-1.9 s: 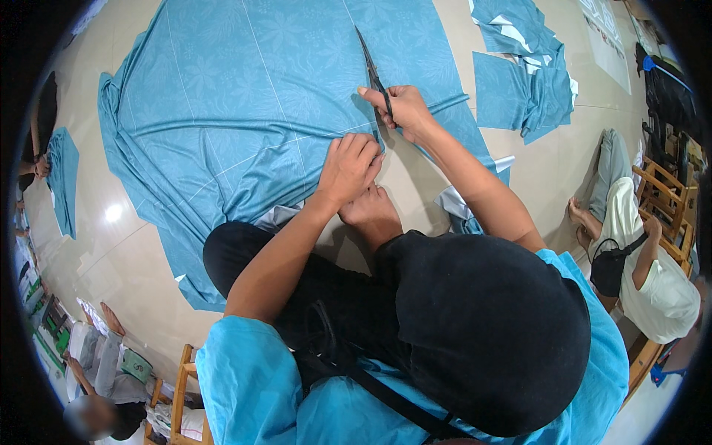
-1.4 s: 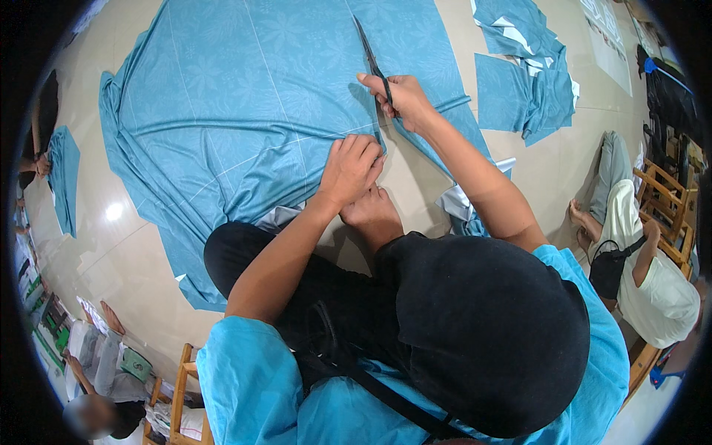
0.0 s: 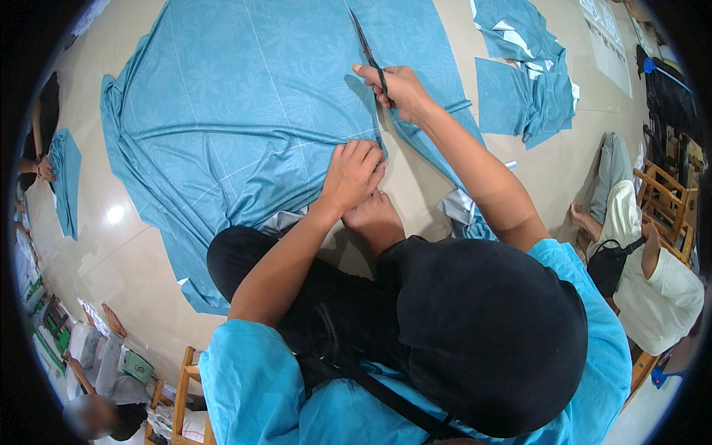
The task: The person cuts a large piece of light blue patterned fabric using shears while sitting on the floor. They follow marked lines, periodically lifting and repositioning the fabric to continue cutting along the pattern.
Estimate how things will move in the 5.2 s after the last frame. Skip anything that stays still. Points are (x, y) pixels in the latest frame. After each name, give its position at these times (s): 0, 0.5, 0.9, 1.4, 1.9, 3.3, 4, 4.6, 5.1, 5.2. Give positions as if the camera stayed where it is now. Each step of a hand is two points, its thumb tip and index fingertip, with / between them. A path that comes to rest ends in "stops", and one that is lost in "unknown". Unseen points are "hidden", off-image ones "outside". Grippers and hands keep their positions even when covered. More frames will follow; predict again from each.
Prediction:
black metal shears: (370, 60) (370, 60) (370, 54) (367, 47) (366, 48) (362, 37) (357, 27) (356, 24) (353, 16) (352, 16)
large light blue patterned fabric: (258, 115) (258, 114) (258, 112) (258, 112) (257, 112) (255, 107) (253, 104) stops
right hand: (353, 69)/(370, 85) (351, 72)/(371, 84) (352, 65)/(367, 81) (347, 57)/(364, 72) (346, 59)/(369, 72) (340, 46)/(360, 60) (336, 33)/(352, 48) (335, 30)/(352, 47) (331, 23)/(348, 38) (330, 24)/(349, 38)

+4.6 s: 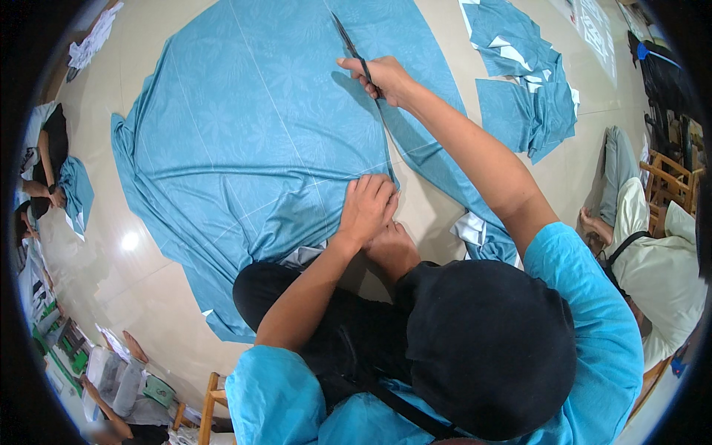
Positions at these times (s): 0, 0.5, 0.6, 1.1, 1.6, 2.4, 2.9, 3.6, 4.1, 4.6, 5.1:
black metal shears: (357, 57) (353, 49) (352, 49) (352, 47) (348, 38) (350, 41) (346, 29) (346, 30) (340, 20) stops
right hand: (338, 65)/(355, 80) (332, 58)/(351, 71) (332, 59)/(352, 71) (332, 56)/(352, 69) (327, 45)/(345, 58) (327, 51)/(349, 61) (324, 37)/(343, 50) (322, 41)/(343, 50) (317, 29)/(337, 41) stops

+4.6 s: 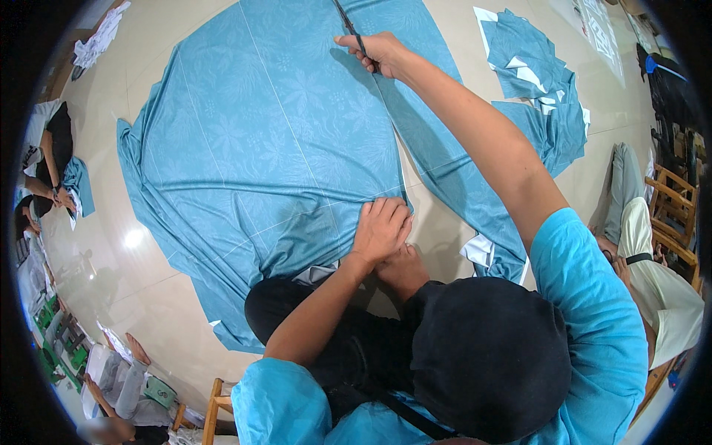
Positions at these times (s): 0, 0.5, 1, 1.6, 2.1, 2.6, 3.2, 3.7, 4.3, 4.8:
black metal shears: (355, 32) (356, 35) (350, 22) (349, 23) (350, 24) (343, 13) (342, 13) (344, 14) (339, 4) (339, 6)
right hand: (332, 42)/(351, 54) (331, 46)/(352, 55) (327, 32)/(346, 45) (325, 33)/(345, 45) (326, 34)/(346, 46) (321, 22)/(339, 35) (321, 24)/(339, 34) (321, 25)/(340, 34) (315, 13)/(334, 24) (316, 17)/(334, 25)

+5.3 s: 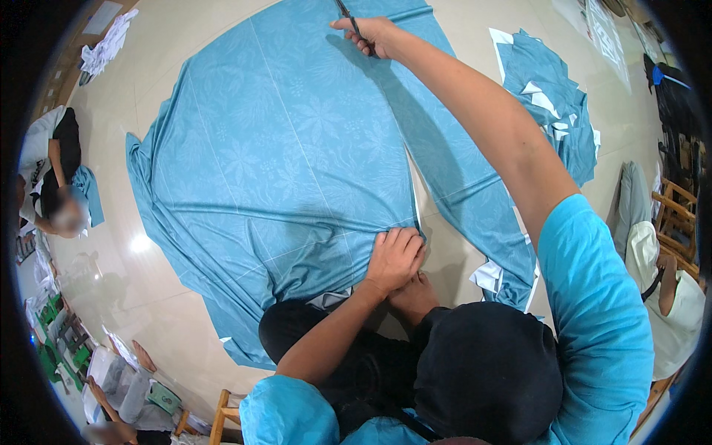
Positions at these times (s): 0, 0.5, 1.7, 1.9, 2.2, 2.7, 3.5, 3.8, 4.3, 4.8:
black metal shears: (350, 18) (350, 18) (348, 12) (348, 13) (349, 12) (348, 9) (349, 8) outside (491, 192) (467, 193)
large light blue patterned fabric: (278, 170) (279, 170) (278, 169) (278, 168) (277, 168) (278, 169) (277, 168) (278, 169) (215, 167) (239, 238)
long light blue fabric strip: (445, 158) (445, 158) (445, 158) (445, 158) (445, 158) (445, 158) (445, 158) (445, 158) (445, 158) (429, 107)
left hand: (422, 251)/(419, 243) (423, 251)/(419, 243) (423, 250)/(419, 244) (423, 251)/(419, 244) (423, 251)/(418, 244) (423, 250)/(419, 243) (423, 250)/(419, 243) (416, 245)/(414, 238) (253, 228)/(249, 231) (353, 236)/(349, 227)
right hand: (327, 28)/(346, 38) (326, 29)/(344, 36) (325, 22)/(344, 29) (325, 22)/(344, 29) (323, 22)/(342, 29) (325, 18)/(342, 25) (324, 14)/(339, 21) (351, 3)/(366, 19) (480, 215)/(497, 221) (470, 216)/(485, 209)

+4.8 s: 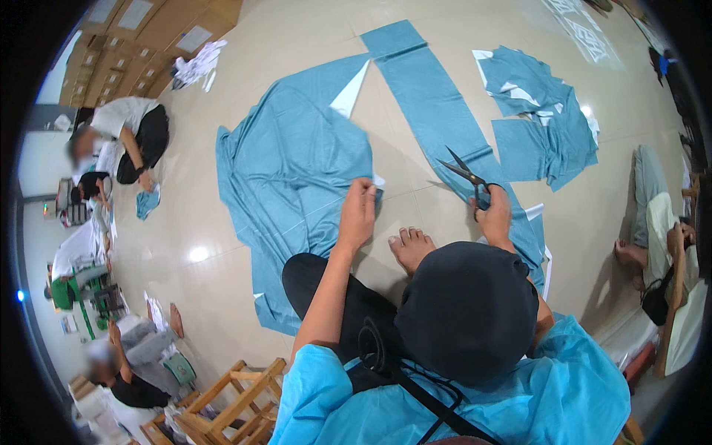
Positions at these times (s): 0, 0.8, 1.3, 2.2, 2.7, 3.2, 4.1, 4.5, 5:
black metal shears: (471, 178) (554, 211) (472, 196) (394, 169) (506, 104) (471, 170) (451, 137) (549, 107) (528, 76)
large light blue patterned fabric: (291, 178) (307, 178) (307, 165) (288, 171) (357, 167) (366, 164) (354, 151) (365, 170) (272, 57)
long light blue fabric strip: (437, 117) (490, 186) (512, 214) (519, 245) stops
left hand: (369, 190)/(367, 186) (281, 290)/(264, 309) (269, 288)/(278, 284) (141, 228)/(149, 208) (232, 265)/(233, 263) (287, 287)/(299, 288) (267, 270)/(268, 276) (216, 272)/(228, 266) (88, 83)/(98, 81)
right hand: (475, 198)/(488, 192) (540, 233)/(546, 229) (482, 215)/(490, 207) (404, 182)/(409, 175) (498, 123)/(509, 124) (468, 190)/(482, 187) (450, 156)/(464, 151) (533, 158)/(523, 145) (412, 20)/(411, 23)

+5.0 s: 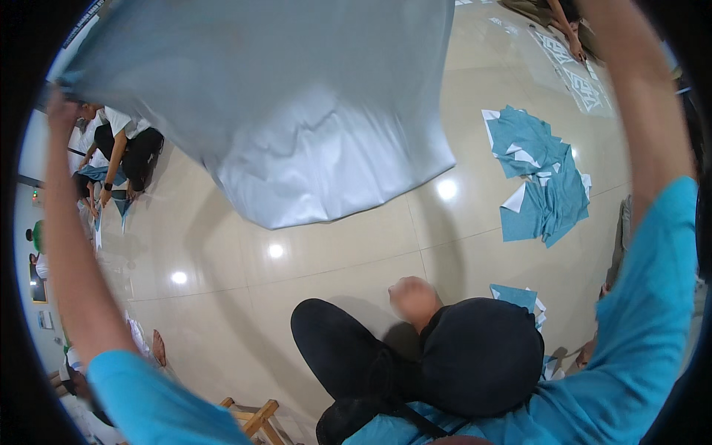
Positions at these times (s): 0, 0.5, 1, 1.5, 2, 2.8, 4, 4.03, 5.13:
black metal shears: (538, 145) (521, 120) (507, 101) (486, 154) (496, 188) (510, 237) (460, 293) stops
large light blue patterned fabric: (295, 100) (130, 52) (332, 90) (352, 121) (362, 153) (359, 196) (368, 214) stops
right hand: (431, 76)/(429, 79) (543, 60)/(539, 57) (482, 109)/(487, 109) (474, 165)/(478, 163) (489, 210)/(495, 205) (497, 263)/(503, 262) (455, 310)/(460, 321) stops

